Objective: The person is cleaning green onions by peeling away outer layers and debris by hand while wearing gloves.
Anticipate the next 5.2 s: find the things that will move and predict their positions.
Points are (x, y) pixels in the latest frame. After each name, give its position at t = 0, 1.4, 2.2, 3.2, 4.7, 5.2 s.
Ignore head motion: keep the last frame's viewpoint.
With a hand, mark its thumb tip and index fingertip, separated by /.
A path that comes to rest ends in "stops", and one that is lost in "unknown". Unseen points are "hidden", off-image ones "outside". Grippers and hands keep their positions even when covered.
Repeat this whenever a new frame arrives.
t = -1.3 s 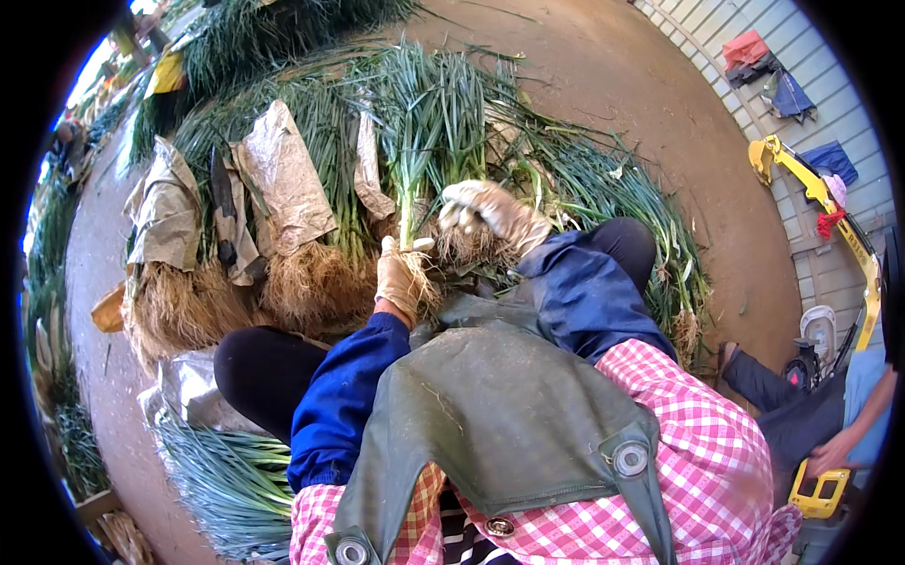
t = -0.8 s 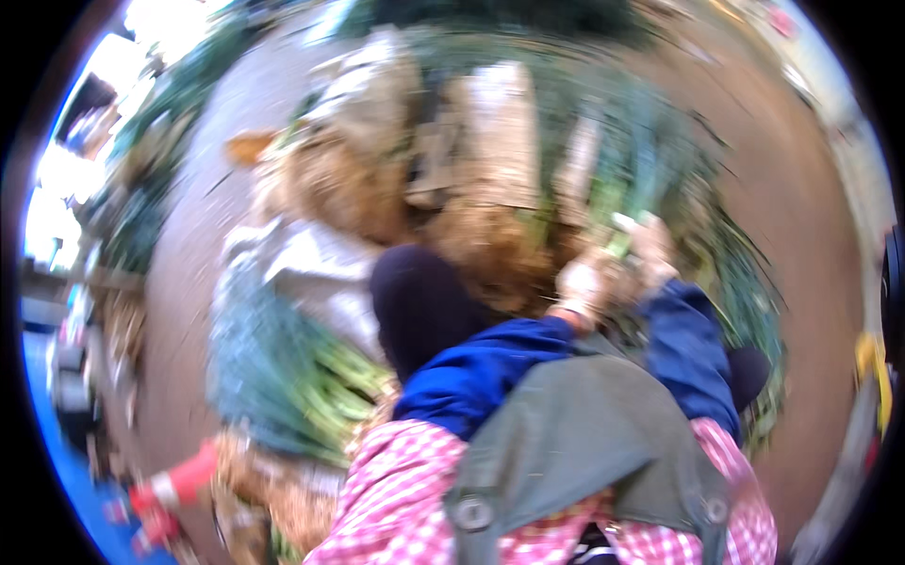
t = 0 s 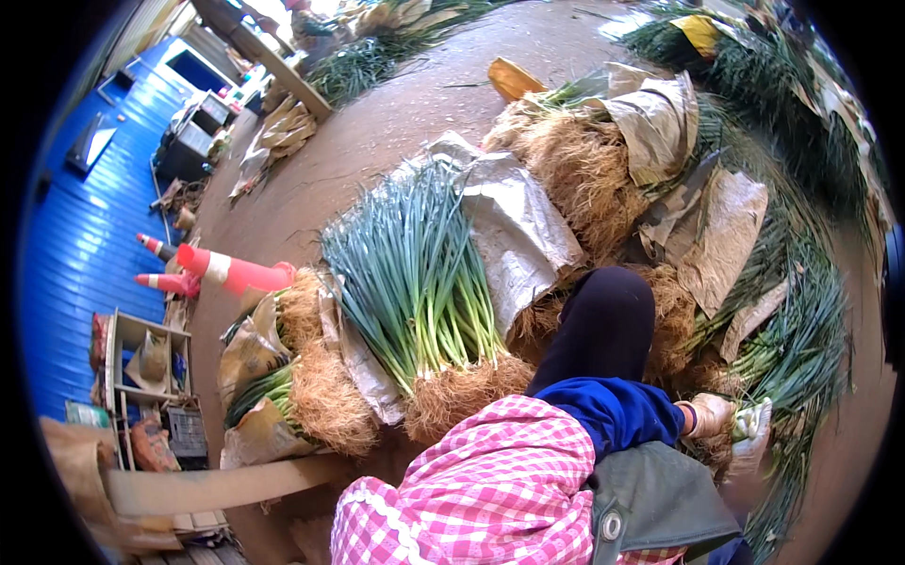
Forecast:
bunch of green onions: (749, 370) (752, 387) (760, 406) (784, 387) (749, 385) (745, 360)
left hand: (724, 429)/(727, 420) (720, 399)/(735, 361) (735, 405)/(728, 418) (731, 399)/(737, 370) (724, 421)/(724, 429) (729, 397)/(732, 400)
right hand: (768, 405)/(759, 409) (738, 410)/(734, 401) (781, 511)/(783, 507) (765, 391)/(758, 397) (751, 390)/(743, 386) outside

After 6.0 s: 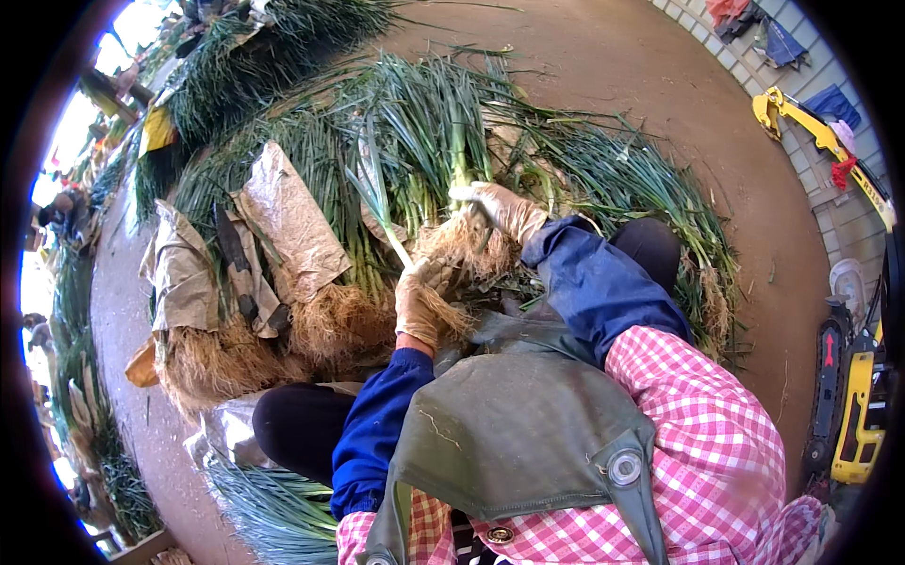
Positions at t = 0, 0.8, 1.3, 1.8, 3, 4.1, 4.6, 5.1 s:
bunch of green onions: (392, 237) (413, 239) (424, 231) (441, 231) (440, 241) (337, 208) (380, 285) (385, 265)
left hand: (428, 259)/(436, 252) (454, 269)/(448, 256) (450, 266)/(440, 253) (457, 259)/(451, 258) (448, 268)/(456, 270) (346, 253)/(357, 245) (439, 299)/(460, 301) (458, 292)/(464, 292)
right hand: (454, 193)/(457, 202) (462, 191)/(467, 196) (422, 239)/(421, 241) (567, 174)/(562, 164) (486, 186)/(482, 197) (489, 241)/(481, 250) (435, 244)/(426, 261) (445, 214)/(457, 220)

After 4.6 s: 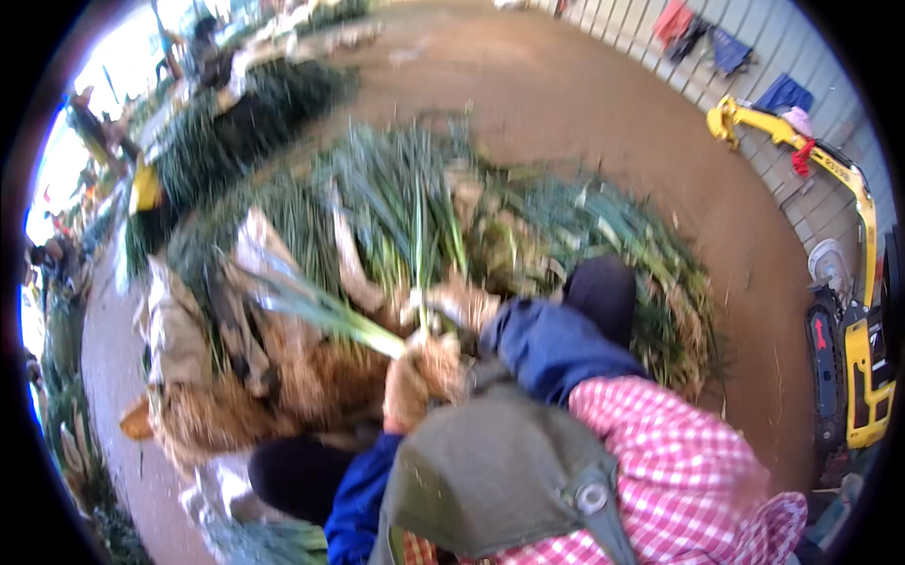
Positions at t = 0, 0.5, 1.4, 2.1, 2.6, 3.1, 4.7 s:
bunch of green onions: (371, 333) (374, 316) (392, 306) (399, 307) (403, 307) (405, 305) (406, 278)
left hand: (425, 344)/(444, 345) (443, 338)/(449, 338) (445, 321)/(441, 316) (435, 323)/(453, 317) (437, 321)/(447, 322) (429, 311)/(456, 309) (442, 331)/(461, 321)
right hand: (419, 295)/(412, 311) (428, 267)/(440, 272) (626, 183)/(629, 188) (440, 300)/(438, 311) (433, 305)/(435, 308) (470, 348)/(480, 352) (476, 208)/(482, 208)

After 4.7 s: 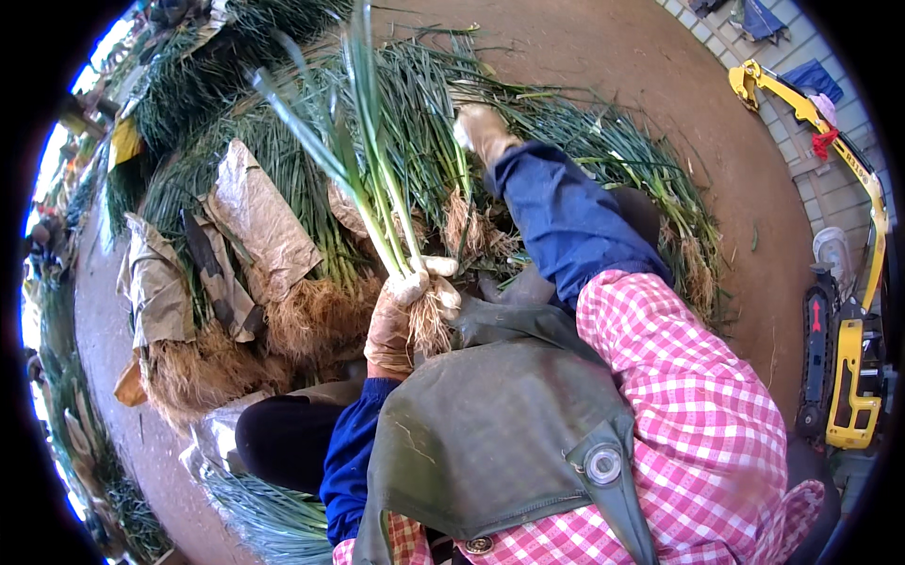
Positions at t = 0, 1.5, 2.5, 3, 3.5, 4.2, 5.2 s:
bunch of green onions: (382, 219) (365, 242) (371, 245) (370, 243) (370, 244) (390, 233) (369, 237)
left hand: (426, 278)/(448, 264) (416, 263)/(414, 255) (410, 264)/(416, 254) (404, 262)/(416, 255) (406, 260)/(413, 258) (426, 253)/(429, 256) (396, 254)/(417, 245)
right hand: (461, 135)/(467, 134) (394, 236)/(396, 241) (419, 194)/(412, 199) (404, 217)/(403, 225) (449, 209)/(446, 220) (563, 122)/(548, 133) (413, 221)/(403, 222)

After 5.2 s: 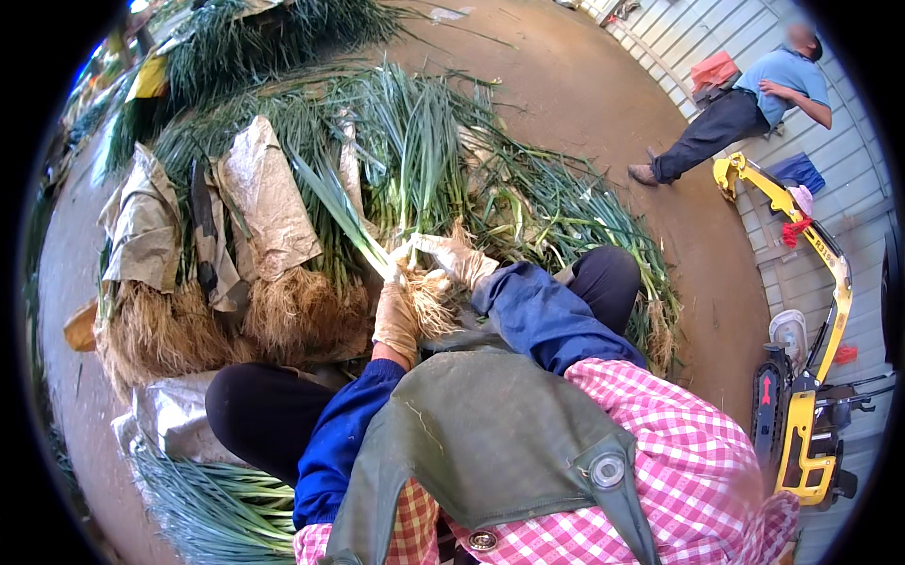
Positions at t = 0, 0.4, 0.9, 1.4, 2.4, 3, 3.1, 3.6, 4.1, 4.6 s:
bunch of green onions: (375, 243) (383, 251) (371, 252) (384, 248) (382, 252) (385, 245) (380, 253) (377, 253) (359, 220) (353, 238)
left hand: (396, 265)/(417, 262) (420, 278)/(421, 274) (409, 276)/(406, 270) (418, 268)/(425, 267) (403, 274)/(413, 268) (400, 268)/(409, 267) (404, 278)/(408, 271) (404, 281)/(410, 279) (393, 255)/(397, 242) (384, 266)/(392, 271)
right hand: (416, 239)/(405, 239) (416, 238)/(418, 251) (392, 247)/(399, 248) (494, 208)/(476, 223) (416, 245)/(413, 242) (416, 261)/(421, 276) (402, 283)/(411, 286) (457, 310)/(459, 300) (453, 197)/(461, 197) (434, 191)/(450, 197)

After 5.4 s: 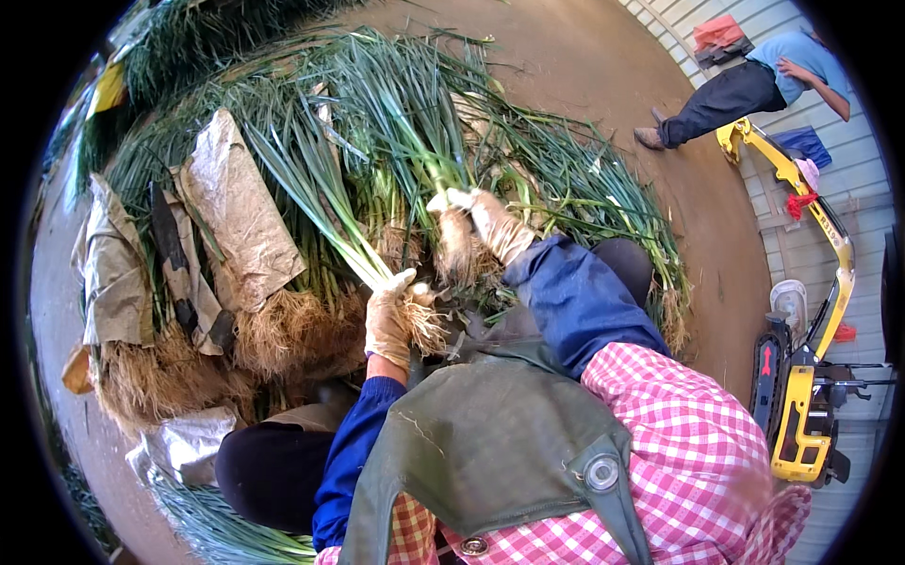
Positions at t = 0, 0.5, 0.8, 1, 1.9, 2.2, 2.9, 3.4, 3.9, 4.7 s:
bunch of green onions: (356, 251) (366, 249) (376, 245) (360, 253) (351, 241) (344, 239) (368, 235) (361, 237) (341, 261) (353, 258)
left hand: (403, 278)/(411, 274) (393, 281)/(405, 276) (400, 280)/(415, 275) (403, 277)/(415, 271) (398, 270)/(409, 269) (385, 268)/(394, 271) (432, 278)/(434, 276) (421, 283)/(418, 282) (399, 291)/(398, 289) (380, 275)/(404, 277)
right hand: (450, 195)/(439, 192) (411, 284)/(421, 271) (422, 303)/(419, 285) (443, 274)/(431, 270) (404, 236)/(397, 239) (421, 239)/(416, 237) (429, 231)/(426, 243) (411, 233)/(410, 239) (389, 279)/(392, 282) (632, 204)/(631, 224)

